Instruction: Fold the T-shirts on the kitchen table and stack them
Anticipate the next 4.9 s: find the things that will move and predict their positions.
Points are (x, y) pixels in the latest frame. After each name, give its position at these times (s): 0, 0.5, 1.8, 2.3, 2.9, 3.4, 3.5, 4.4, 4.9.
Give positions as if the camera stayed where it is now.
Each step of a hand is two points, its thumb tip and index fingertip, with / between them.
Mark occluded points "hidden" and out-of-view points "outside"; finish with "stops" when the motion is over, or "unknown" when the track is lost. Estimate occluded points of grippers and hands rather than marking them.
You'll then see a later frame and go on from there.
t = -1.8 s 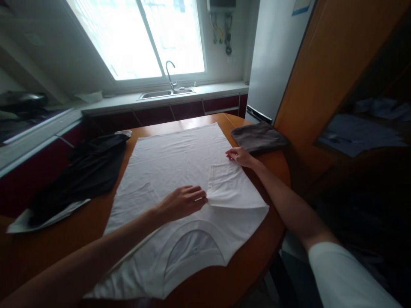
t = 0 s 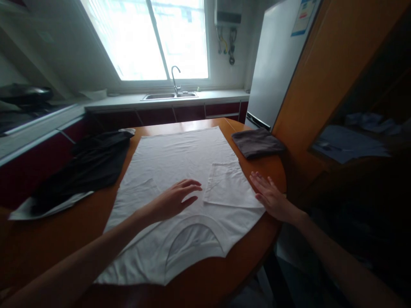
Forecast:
left hand: (197, 198)/(204, 192) (202, 220)/(212, 201) (165, 196)/(167, 183) (165, 197)/(168, 184) (164, 195)/(167, 182) (164, 194)/(168, 182) (164, 194)/(168, 182) (166, 196)/(169, 183) (155, 224)/(165, 200)
right hand: (253, 196)/(249, 177) (259, 211)/(256, 189) (226, 171)/(226, 161) (236, 161)/(238, 155) (231, 173)/(230, 162) (242, 182)/(242, 168) (247, 176)/(247, 163) (213, 197)/(211, 183) (217, 195)/(212, 183)

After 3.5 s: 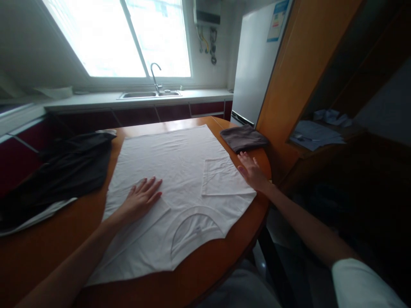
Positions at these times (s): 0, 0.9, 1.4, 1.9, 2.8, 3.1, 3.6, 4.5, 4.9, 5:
white T-shirt: (175, 183) (175, 183) (175, 183) (175, 183) (183, 193) (181, 195) (181, 194) (181, 201) (179, 206) (178, 199)
left hand: (159, 191)/(160, 180) (161, 193)/(162, 181) (154, 219)/(161, 196) (158, 249)/(163, 223) (162, 267)/(171, 252) (159, 253)/(167, 242) (154, 264)/(161, 241) outside/(102, 297) (78, 272)/(84, 269) (87, 250)/(93, 245)
right hand: (238, 167)/(237, 155) (208, 189)/(205, 176) (212, 186)/(207, 176) (210, 194)/(203, 183) (224, 239)/(212, 230) (222, 238)/(208, 227) (237, 214)/(225, 214) (255, 215)/(250, 217) (250, 192)/(250, 194) (239, 180)/(241, 181)

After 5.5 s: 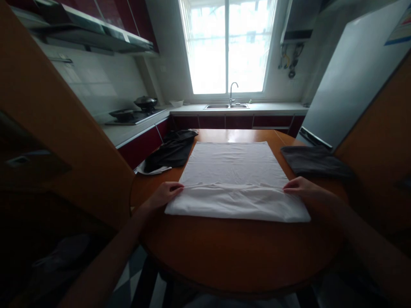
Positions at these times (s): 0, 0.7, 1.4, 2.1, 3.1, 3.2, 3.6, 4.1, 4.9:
white T-shirt: (234, 181) (232, 166) stops
left hand: (185, 189)/(185, 189) (190, 167)/(189, 168) (192, 166)/(191, 167) (225, 175)/(225, 167) unknown
right hand: (283, 192)/(283, 194) (272, 166)/(274, 168) (270, 165)/(271, 167) (244, 175)/(245, 166) (249, 173)/(251, 166) (248, 172)/(251, 166) (248, 171)/(251, 165) (246, 172)/(248, 164) (254, 171)/(257, 163)

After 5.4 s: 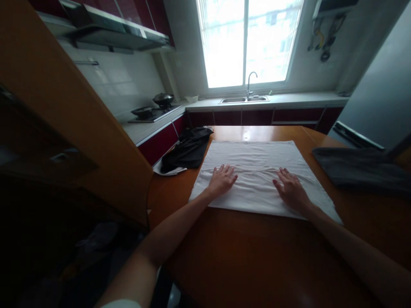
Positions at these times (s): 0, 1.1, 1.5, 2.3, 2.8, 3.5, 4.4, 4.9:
white T-shirt: (256, 178) (256, 178) (256, 178) (256, 178) (256, 178) (256, 178) (260, 185) (262, 201)
left hand: (238, 178)/(237, 168) (232, 176)/(229, 167) (238, 181)/(236, 170) (235, 177)/(233, 168) (259, 202)/(258, 185) (244, 194)/(247, 181) (190, 202)/(198, 201) (183, 210)/(189, 209)
right hand: (274, 181)/(275, 172) (281, 180)/(283, 173) (277, 181)/(278, 172) (285, 179)/(288, 173) (263, 195)/(263, 181) (278, 194)/(275, 179) (333, 221)/(325, 217) (351, 235)/(346, 237)

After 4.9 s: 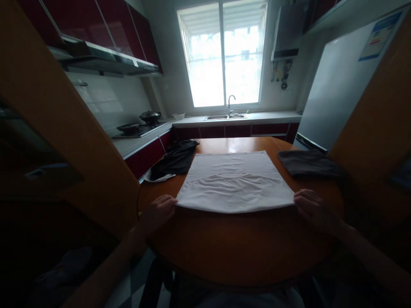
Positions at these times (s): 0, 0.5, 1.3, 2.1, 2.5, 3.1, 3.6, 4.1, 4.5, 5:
white T-shirt: (232, 181) (231, 200) (233, 184) (231, 180) stops
left hand: (173, 205)/(178, 204) (145, 207)/(151, 206) (189, 167)/(189, 169) (191, 167)/(193, 169) (229, 182)/(229, 173) (237, 181)/(235, 173) unknown
right hand: (297, 205)/(296, 207) (329, 201)/(323, 201) (274, 164)/(273, 166) (270, 166)/(270, 168) (242, 176)/(242, 168) (238, 180)/(240, 172) (243, 174)/(245, 168) (256, 169)/(258, 166) (253, 168)/(255, 162) (240, 178)/(241, 170)

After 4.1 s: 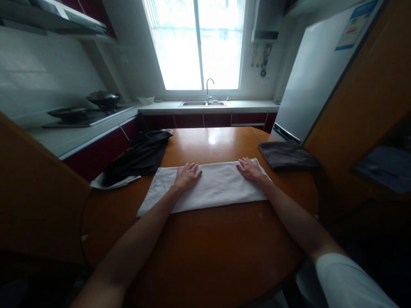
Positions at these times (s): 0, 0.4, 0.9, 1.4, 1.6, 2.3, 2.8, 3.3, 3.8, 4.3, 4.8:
white T-shirt: (207, 186) (207, 186) (207, 186) (207, 186) (207, 186) (207, 186) (209, 185) (202, 184) (196, 186) (197, 186) (184, 184)
left hand: (200, 171)/(199, 165) (205, 171)/(202, 163) (220, 180)/(219, 171) (219, 181)/(219, 171) (220, 181)/(219, 171) (219, 181)/(220, 172) (242, 212)/(250, 196) (237, 189)/(240, 180) (227, 173)/(228, 164) (229, 179)/(222, 164) (172, 164)/(171, 153)
right hand: (237, 165)/(239, 161) (234, 164)/(237, 157) (221, 177)/(222, 166) (244, 161)/(248, 156) (238, 163)/(241, 157) (245, 163)/(248, 160) (257, 172)/(264, 172) (253, 166)/(250, 163) (223, 175)/(224, 170) (242, 164)/(240, 162) (217, 184)/(213, 178)

